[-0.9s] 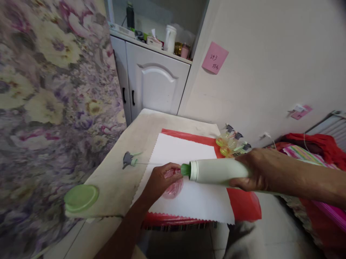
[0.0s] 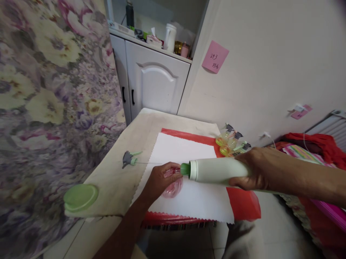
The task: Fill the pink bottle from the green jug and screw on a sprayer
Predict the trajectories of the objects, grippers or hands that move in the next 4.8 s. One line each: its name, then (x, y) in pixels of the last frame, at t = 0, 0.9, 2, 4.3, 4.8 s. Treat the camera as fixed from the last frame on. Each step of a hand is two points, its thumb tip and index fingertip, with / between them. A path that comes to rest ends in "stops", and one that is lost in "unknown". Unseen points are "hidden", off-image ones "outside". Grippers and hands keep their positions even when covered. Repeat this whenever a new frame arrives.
pale green detergent jug: (232, 173) hidden hidden (185, 136) (185, 136)
translucent pink bottle: (172, 184) (172, 185) (170, 181) hidden (198, 187)
left hand: (182, 175)/(182, 171) (182, 175)/(182, 171) (179, 182)/(180, 171) (137, 168)/(132, 163) (131, 157)/(133, 165)

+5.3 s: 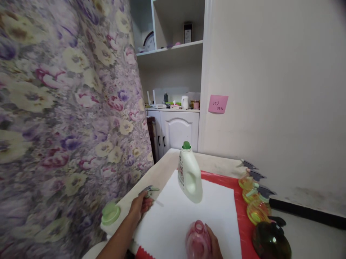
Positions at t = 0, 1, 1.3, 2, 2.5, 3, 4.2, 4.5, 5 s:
translucent pink bottle: (198, 242) (198, 241) (197, 240) (198, 242) (199, 243) (199, 243) (200, 242) (205, 248) (208, 258)
grey and green trigger sprayer head: (149, 191) (164, 195) (187, 200) (202, 213) (199, 216) (203, 215) (204, 214) (201, 211) (196, 212)
right hand: (214, 245)/(221, 219) outside/(206, 226) outside/(205, 224) outside/(205, 224) outside/(206, 225) outside/(206, 225) outside/(206, 225) outside/(209, 226) outside/(211, 234)

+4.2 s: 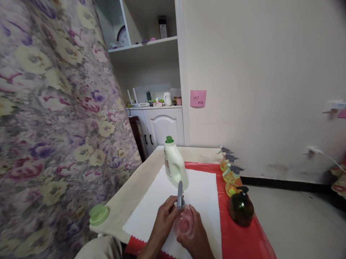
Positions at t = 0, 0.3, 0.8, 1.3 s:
translucent pink bottle: (184, 222) (187, 225) (189, 231) (191, 231)
grey and green trigger sprayer head: (180, 195) (178, 193) (173, 194) (176, 195)
left hand: (184, 206)/(186, 199) (180, 205)/(182, 195) (178, 204)/(179, 196) (181, 205)/(181, 197)
right hand: (184, 239)/(190, 207) (186, 239)/(191, 207) (188, 239)/(192, 213) (190, 240)/(197, 216)

